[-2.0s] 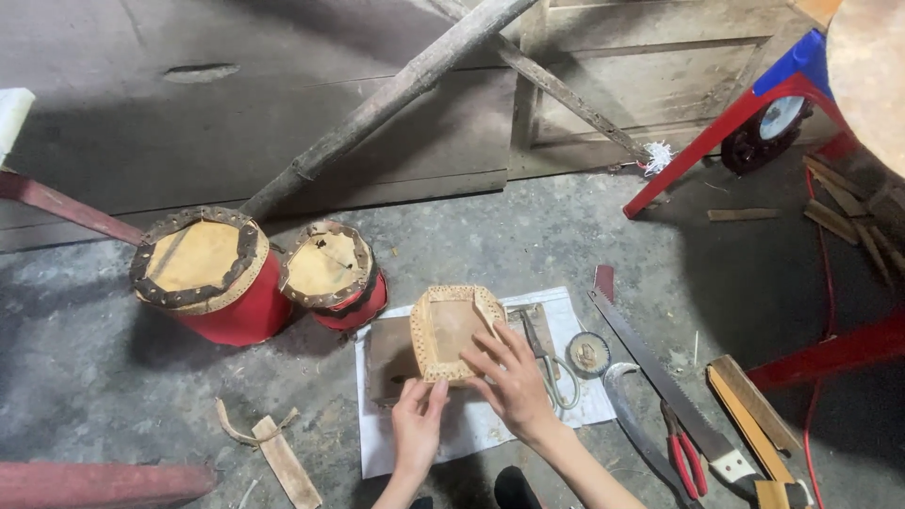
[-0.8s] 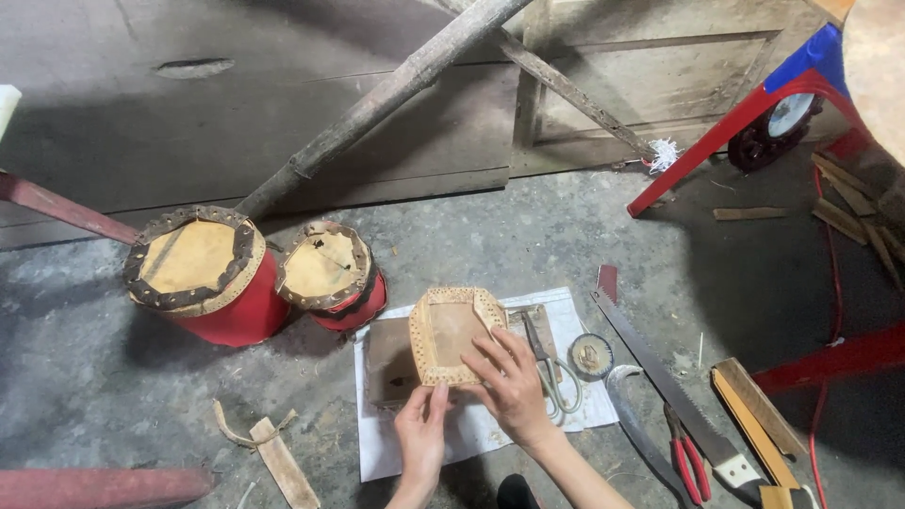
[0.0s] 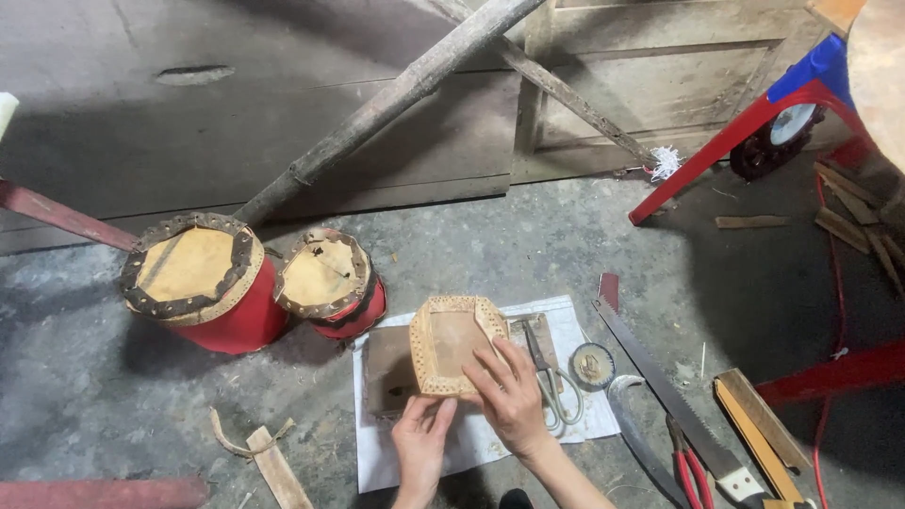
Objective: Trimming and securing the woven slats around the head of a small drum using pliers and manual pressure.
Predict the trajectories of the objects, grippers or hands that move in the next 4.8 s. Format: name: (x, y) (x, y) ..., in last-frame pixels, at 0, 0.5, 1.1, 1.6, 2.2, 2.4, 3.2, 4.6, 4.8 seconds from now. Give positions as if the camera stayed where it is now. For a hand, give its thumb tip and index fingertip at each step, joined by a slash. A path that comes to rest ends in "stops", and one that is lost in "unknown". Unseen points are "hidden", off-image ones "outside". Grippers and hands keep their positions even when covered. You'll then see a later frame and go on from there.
left hand: (453, 408)/(451, 400) (455, 408)/(450, 397) (445, 400)/(448, 399) (448, 400)/(438, 375) (449, 410)/(453, 389) stops
right hand: (459, 393)/(465, 364) (458, 391)/(464, 364) (455, 391)/(462, 363) (455, 394)/(460, 366) (457, 399)/(459, 365) (474, 393)/(476, 350) (503, 364)/(507, 337) (481, 323)/(494, 301) (479, 323)/(495, 299)

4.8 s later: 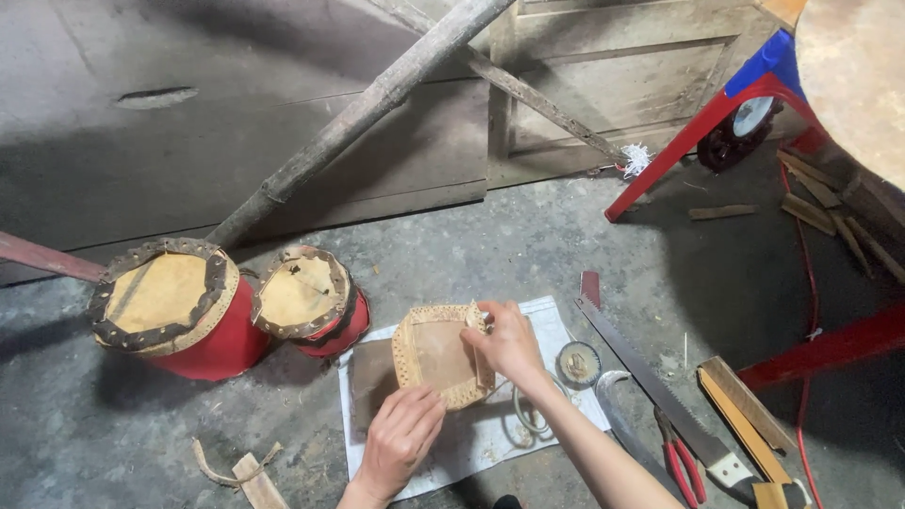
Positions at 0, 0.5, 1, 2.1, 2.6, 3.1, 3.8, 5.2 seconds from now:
right hand: (466, 334)/(481, 309) (462, 362)/(491, 316) (474, 364)/(491, 319) (476, 353)/(491, 321) (474, 352)/(487, 321) (474, 352)/(487, 321) (469, 352)/(488, 322) (448, 409)/(446, 399)

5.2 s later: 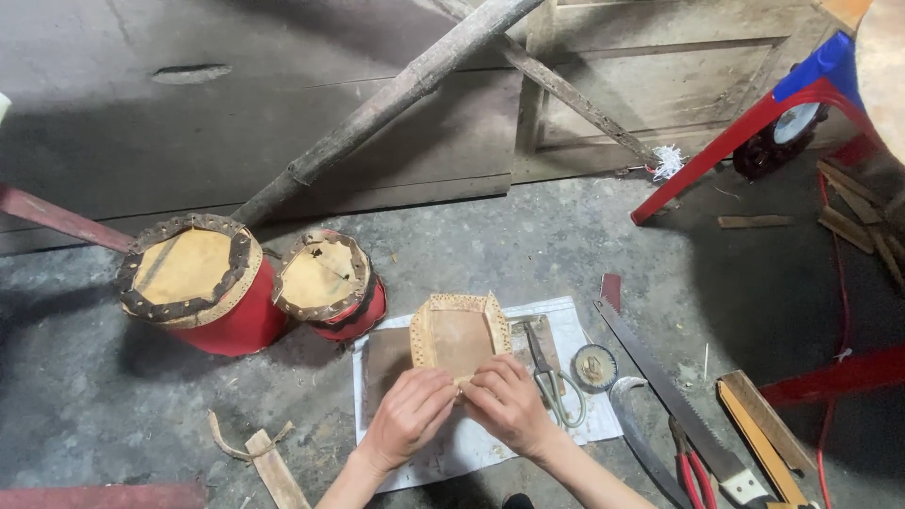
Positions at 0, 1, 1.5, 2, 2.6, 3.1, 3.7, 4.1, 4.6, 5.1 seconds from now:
left hand: (452, 402)/(456, 385) (448, 401)/(447, 385) (448, 403)/(446, 386) (448, 397)/(445, 391) (433, 343)/(410, 308) (432, 342)/(415, 310) stops
right hand: (464, 395)/(463, 385) (464, 397)/(462, 387) (463, 398)/(460, 384) (462, 397)/(462, 387) (461, 395)/(465, 392) (494, 392)/(495, 372) (495, 342)/(506, 311) (497, 341)/(504, 309) (464, 392)/(467, 380) (458, 395)/(459, 389)

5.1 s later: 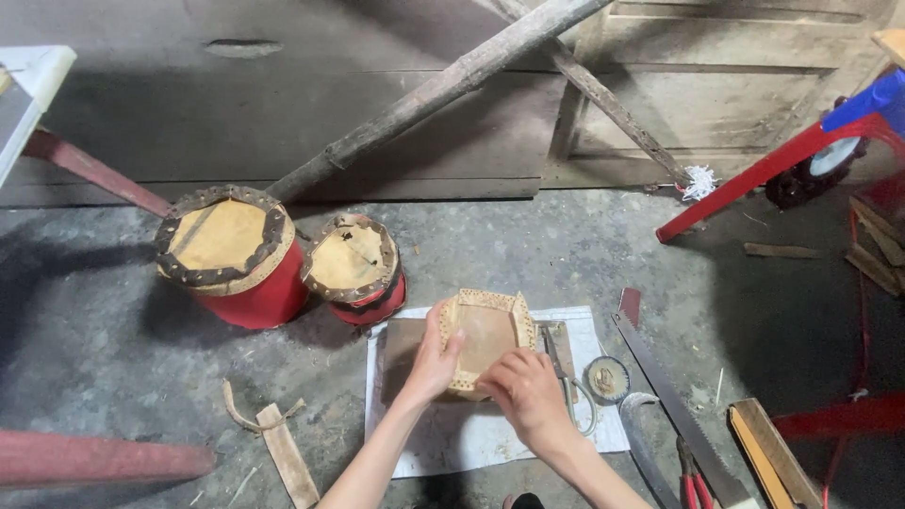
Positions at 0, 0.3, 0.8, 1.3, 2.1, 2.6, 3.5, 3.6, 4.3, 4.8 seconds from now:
left hand: (458, 336)/(446, 299) (458, 337)/(445, 297) (460, 336)/(444, 298) (456, 402)/(452, 395) (468, 392)/(472, 395) (467, 391)/(472, 396) (467, 392)/(471, 402) (467, 392)/(470, 403) (468, 387)/(470, 397) (474, 390)/(477, 396)
right hand: (482, 389)/(483, 383) (479, 386)/(481, 383) (480, 388)/(483, 388) (481, 389)/(484, 387) (490, 385)/(486, 379) (490, 385)/(487, 379) (543, 351)/(537, 334) (540, 349)/(534, 331) (526, 349)/(533, 322) (522, 352)/(536, 324)

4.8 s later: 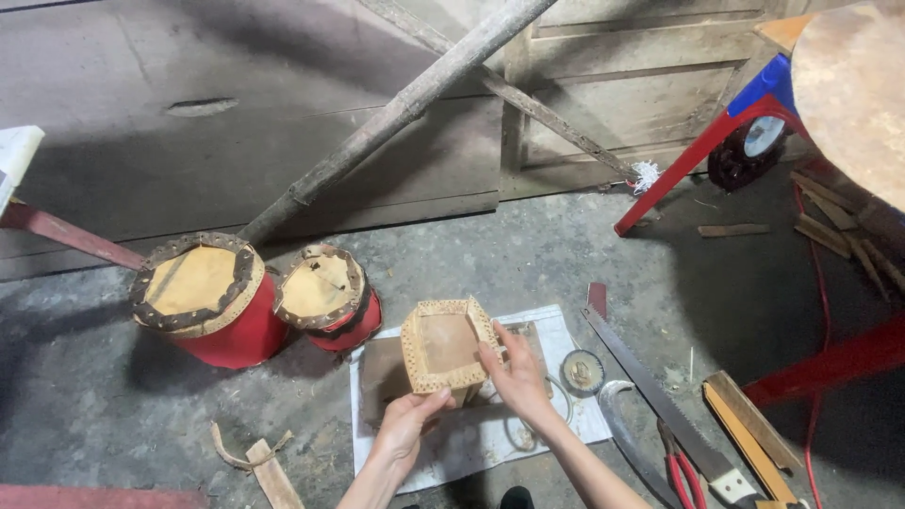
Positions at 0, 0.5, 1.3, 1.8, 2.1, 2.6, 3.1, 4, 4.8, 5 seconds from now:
left hand: (443, 393)/(448, 398) (444, 394)/(449, 401) (437, 389)/(443, 402) (438, 390)/(446, 401) (438, 389)/(445, 400) (439, 389)/(446, 398) (434, 392)/(440, 400) (430, 376)/(431, 386) (443, 387)/(447, 389) (436, 383)/(441, 388)
right hand: (481, 350)/(494, 324) (480, 355)/(495, 323) (466, 335)/(493, 305) (469, 320)/(483, 312) (469, 319)/(486, 307) (468, 318)/(478, 300) (612, 451)/(614, 438) (507, 498)/(507, 481) (502, 506)/(507, 487) outside

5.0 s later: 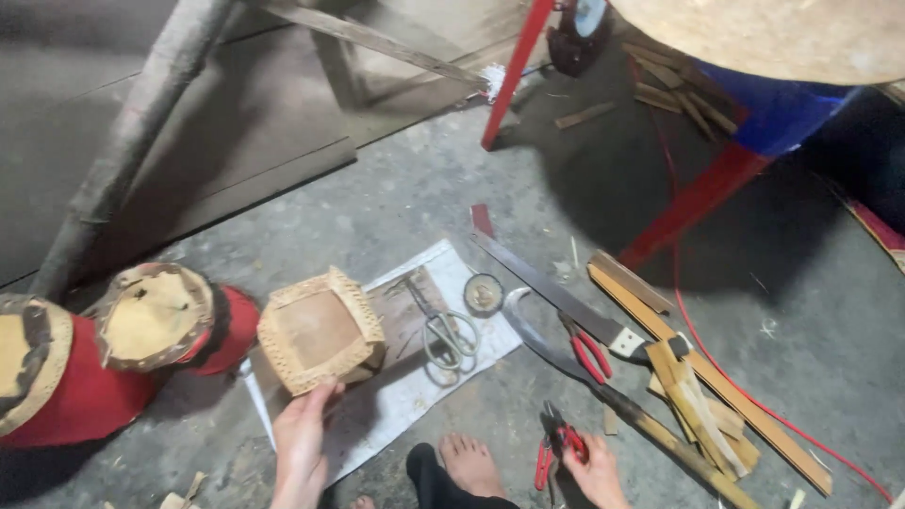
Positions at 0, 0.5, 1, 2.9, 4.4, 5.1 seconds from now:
small hexagonal drum with woven rim: (320, 332) (330, 331) (332, 328) (315, 348) (301, 353) (301, 356)
red and black cutting pliers: (564, 434) (608, 404) (618, 429) (590, 360) (383, 341) (383, 350)
left hand: (328, 385)/(337, 387) (332, 382)/(340, 386) (334, 380)/(341, 384) (329, 408)/(339, 407) stops
right hand: (570, 453)/(574, 437) (454, 456)/(452, 439) (456, 454)/(453, 437) (558, 398)/(570, 373) (361, 345)/(324, 308) (368, 347)/(365, 329)

